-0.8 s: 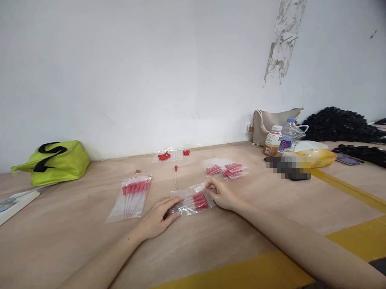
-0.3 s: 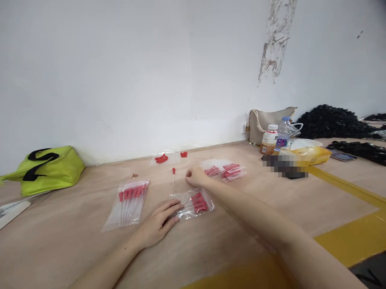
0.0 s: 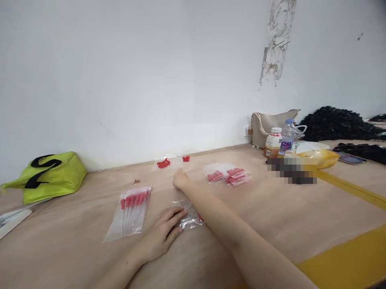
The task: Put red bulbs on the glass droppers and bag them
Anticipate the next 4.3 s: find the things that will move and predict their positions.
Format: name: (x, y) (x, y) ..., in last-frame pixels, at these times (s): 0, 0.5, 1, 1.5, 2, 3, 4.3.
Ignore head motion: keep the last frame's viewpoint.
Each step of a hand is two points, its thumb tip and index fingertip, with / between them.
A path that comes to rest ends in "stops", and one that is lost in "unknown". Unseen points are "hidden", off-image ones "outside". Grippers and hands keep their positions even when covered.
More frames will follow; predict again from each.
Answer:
glass dropper with red bulb: (193, 183) (222, 181) (213, 193) (202, 202) hidden hidden hidden
clear zip bag of red-bulb droppers: (189, 214) (196, 210) (196, 211) (196, 212) (195, 211) (193, 200) (194, 194)
left hand: (181, 227)/(189, 213) (181, 227)/(189, 212) (181, 227)/(189, 212) (181, 227)/(187, 207) (181, 226)/(187, 207) (195, 215)/(197, 206) (186, 207)/(188, 207)

